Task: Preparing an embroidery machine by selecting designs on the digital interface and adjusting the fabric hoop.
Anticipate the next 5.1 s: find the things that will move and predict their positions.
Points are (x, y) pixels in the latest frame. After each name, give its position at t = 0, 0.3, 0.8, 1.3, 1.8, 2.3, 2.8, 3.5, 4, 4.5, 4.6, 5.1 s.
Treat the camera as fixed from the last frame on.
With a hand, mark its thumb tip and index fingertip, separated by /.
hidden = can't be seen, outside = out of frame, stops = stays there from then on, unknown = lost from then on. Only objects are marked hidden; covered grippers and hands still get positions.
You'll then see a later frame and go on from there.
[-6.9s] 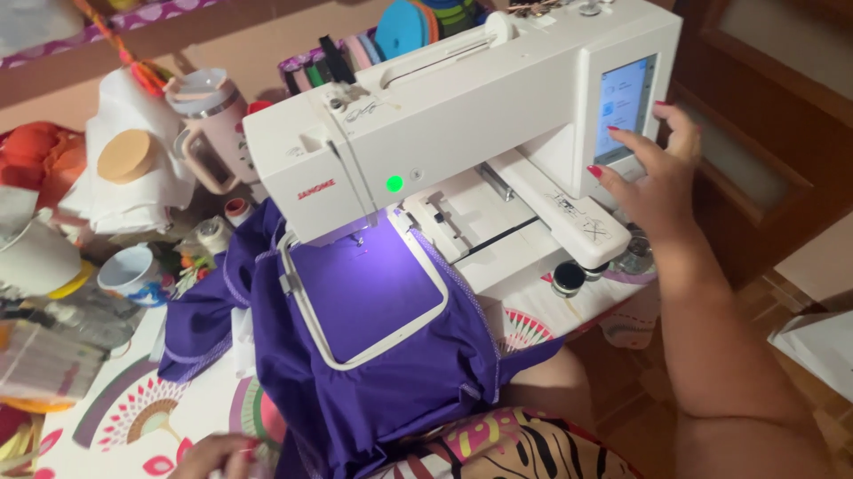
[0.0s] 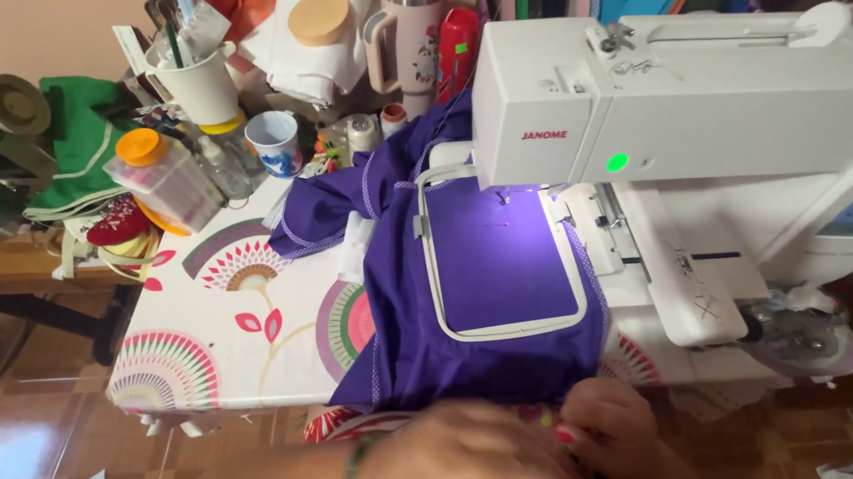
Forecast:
white embroidery hoop with purple garment: (501, 255) (501, 255) (506, 237) (507, 223) (509, 226) (510, 219) (514, 222) (525, 225) stops
left hand: outside (411, 334)/(408, 285) (429, 257)/(422, 218) (439, 229)/(428, 190) (439, 229)/(428, 190) (441, 220)/(430, 182) (446, 227)/(434, 186) (313, 341)/(324, 330) (270, 335)/(279, 350) (279, 376)/(321, 375) (315, 423)/(348, 403) (381, 400)/(362, 375)
right hand: (558, 426)/(569, 424) (662, 335)/(663, 321) (604, 255)/(596, 209) (614, 241)/(604, 191) (620, 242)/(615, 202) (624, 236)/(616, 202) (646, 339)/(620, 302) outside (577, 453)/(561, 447) (631, 446)/(619, 432) (613, 436)/(605, 413) (523, 406)/(519, 394)

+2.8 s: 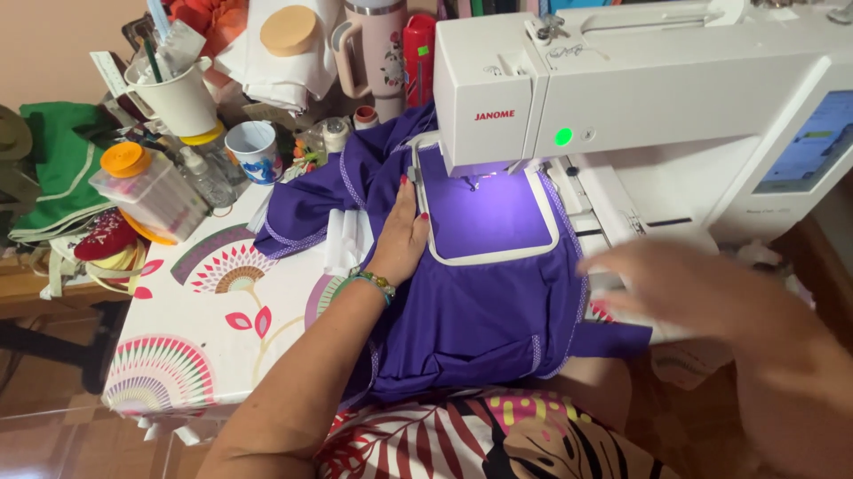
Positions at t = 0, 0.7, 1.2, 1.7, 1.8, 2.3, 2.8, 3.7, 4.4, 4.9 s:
left hand: (423, 217)/(408, 180) (301, 328)/(311, 318) (260, 330)/(270, 345) (271, 366)/(312, 365) (308, 408)/(340, 390) (374, 391)/(354, 371) (293, 323)/(290, 341) (306, 299)/(309, 325) stops
right hand: (610, 299)/(585, 269) (650, 439)/(618, 455) (560, 416)/(546, 414) (615, 411)/(603, 401) (596, 404)/(589, 384) (510, 384)/(508, 375) (633, 400)/(606, 394) (788, 188)/outside (772, 206)/(828, 155) (764, 210)/(811, 162)

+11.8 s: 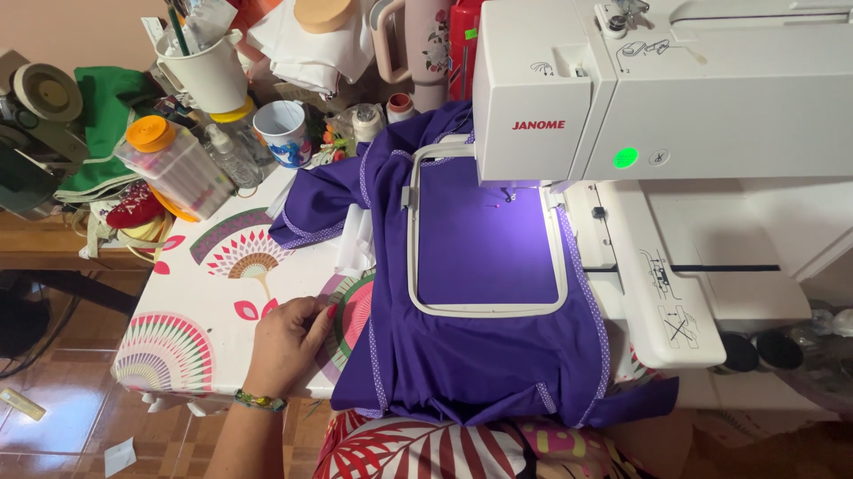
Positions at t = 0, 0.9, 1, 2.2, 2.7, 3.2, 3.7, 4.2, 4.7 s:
left hand: (333, 309)/(329, 316) (330, 309)/(330, 311) (329, 310)/(331, 308) (322, 304)/(315, 304) (326, 308)/(323, 307) (326, 312)/(328, 311) (325, 310)/(323, 309) stops

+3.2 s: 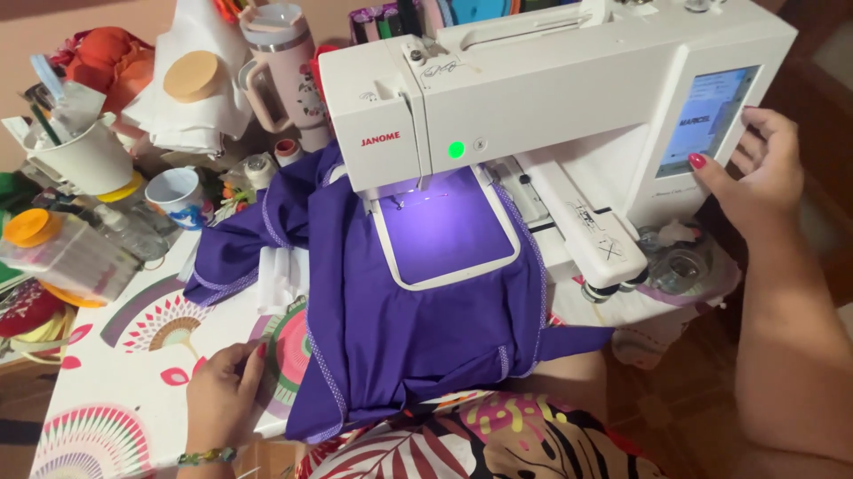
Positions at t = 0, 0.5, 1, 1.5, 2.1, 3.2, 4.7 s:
right hand: (698, 160)/(746, 117) (696, 145)/(750, 98) (696, 145)/(751, 96) (694, 144)/(750, 96) (697, 144)/(753, 99) (694, 145)/(750, 99) (677, 184)/(714, 131)

